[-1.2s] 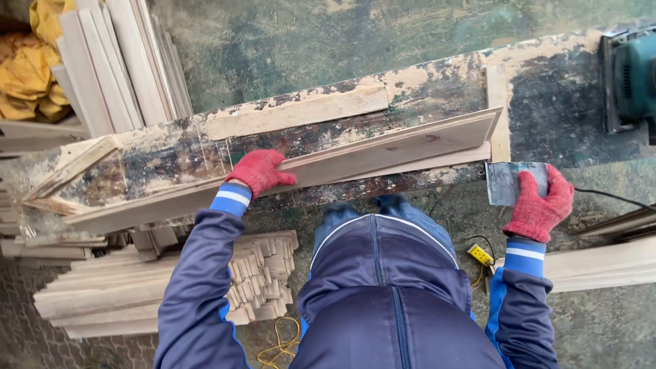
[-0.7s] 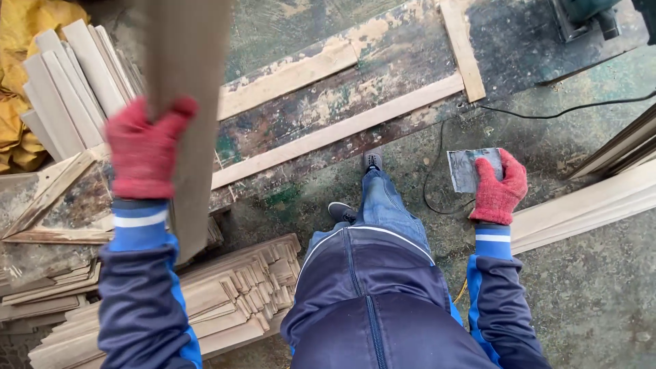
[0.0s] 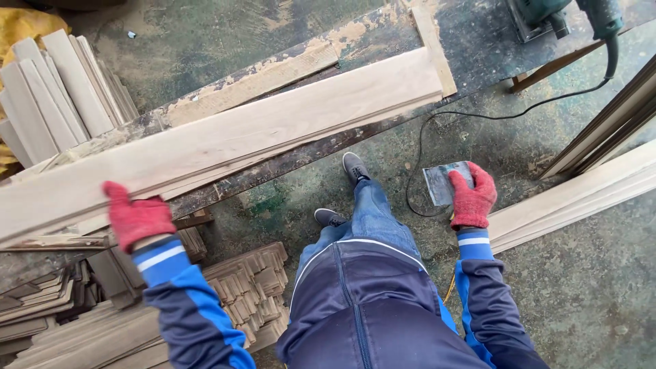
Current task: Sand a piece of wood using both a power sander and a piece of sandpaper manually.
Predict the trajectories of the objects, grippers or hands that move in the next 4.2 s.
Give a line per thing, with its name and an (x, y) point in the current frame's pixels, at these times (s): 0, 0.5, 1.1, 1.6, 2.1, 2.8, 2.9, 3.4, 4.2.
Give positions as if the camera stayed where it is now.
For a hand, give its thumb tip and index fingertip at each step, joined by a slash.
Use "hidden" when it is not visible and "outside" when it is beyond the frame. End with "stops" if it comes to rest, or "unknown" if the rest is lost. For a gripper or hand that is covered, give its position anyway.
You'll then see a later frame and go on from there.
long pale wooden planks: (215, 146) (283, 165) (289, 163) (281, 164) (283, 157) (276, 162) (274, 165) (269, 174) (250, 194)
gray sandpaper piece: (448, 182) (468, 150) (387, 128) (387, 112) (371, 109) (366, 120) (368, 123) (355, 140) (291, 181)
left hand: (100, 188)/(120, 185) (238, 184)/(257, 190) (250, 202)/(231, 208) (276, 157)/(244, 155) (276, 153)/(245, 151) (272, 158)/(243, 155) (272, 157)/(243, 155) (273, 163)/(245, 160) (119, 284)/(138, 281)
right hand: (449, 174)/(468, 164) (468, 141)/(485, 124) (381, 118)/(378, 94) (378, 110)/(375, 83) (367, 103)/(366, 72) (357, 125)/(351, 94) (358, 125)/(354, 93) (345, 144)/(337, 114) (287, 183)/(280, 158)

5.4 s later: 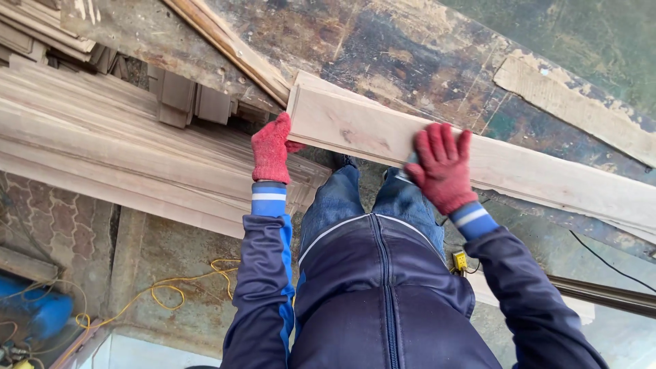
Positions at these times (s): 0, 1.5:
long pale wooden planks: (497, 168) (546, 174)
gray sandpaper piece: (412, 169) outside
left hand: (285, 114)/(289, 123) (523, 136)/(529, 108)
right hand: (400, 168)/(416, 132) (637, 221)/outside

